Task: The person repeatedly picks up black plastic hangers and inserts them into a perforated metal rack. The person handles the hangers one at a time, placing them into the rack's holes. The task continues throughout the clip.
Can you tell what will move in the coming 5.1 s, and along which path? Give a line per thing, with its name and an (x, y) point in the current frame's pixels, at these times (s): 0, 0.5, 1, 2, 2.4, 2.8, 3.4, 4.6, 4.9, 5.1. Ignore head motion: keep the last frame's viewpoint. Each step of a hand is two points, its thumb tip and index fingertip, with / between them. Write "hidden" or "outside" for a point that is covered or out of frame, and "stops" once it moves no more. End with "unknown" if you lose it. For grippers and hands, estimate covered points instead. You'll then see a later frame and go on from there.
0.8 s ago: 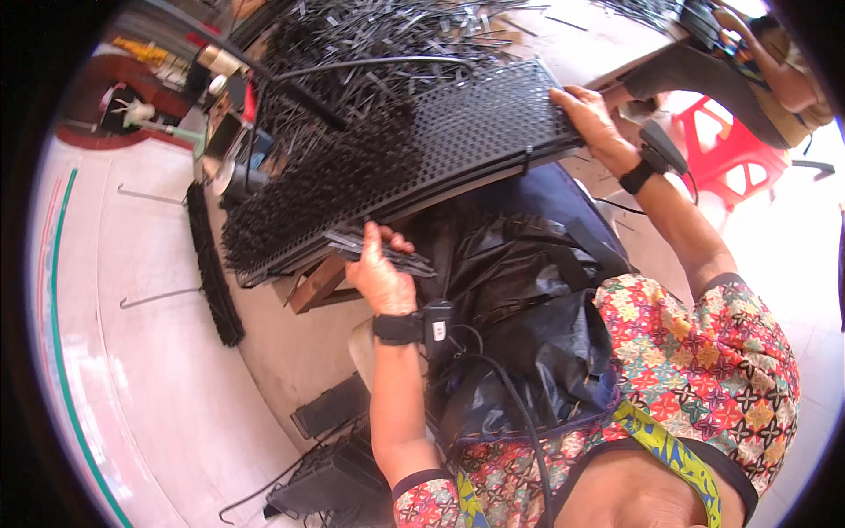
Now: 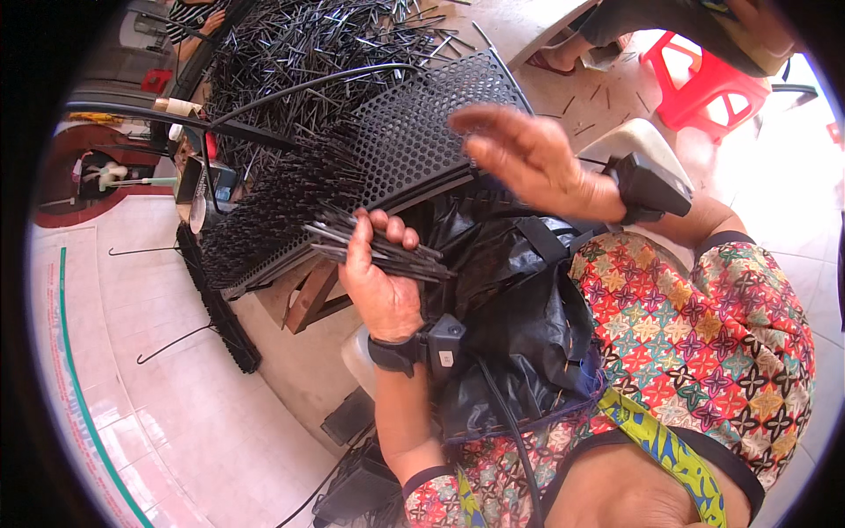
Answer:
bundle of black plastic hanger sticks: (380, 251) (387, 199) (393, 214) (421, 218) (420, 216) (405, 216) (406, 216) (418, 240) stops
few black plastic hanger sticks: hidden hidden (408, 184) (370, 79) (349, 110) hidden hidden hidden hidden hidden
few black plastic hanger sticks: hidden hidden hidden hidden hidden hidden (442, 198) (390, 79) (385, 92) (367, 97)
left hand: (357, 218)/(364, 212) (430, 171)/(423, 158) (420, 201)/(432, 192) (436, 207)/(440, 191) (438, 205)/(439, 197) (429, 199)/(428, 188) (431, 201)/(433, 191) (438, 224)/(441, 220) stops
right hand: (476, 161)/(467, 128) (428, 146)/(402, 162) (411, 194)/(411, 185) (362, 64)/(363, 56) (349, 96)/(350, 91) (398, 161)/(417, 159) (420, 165)/(421, 161) (390, 59)/(384, 50) (382, 72)/(378, 65) (358, 83)/(361, 76)

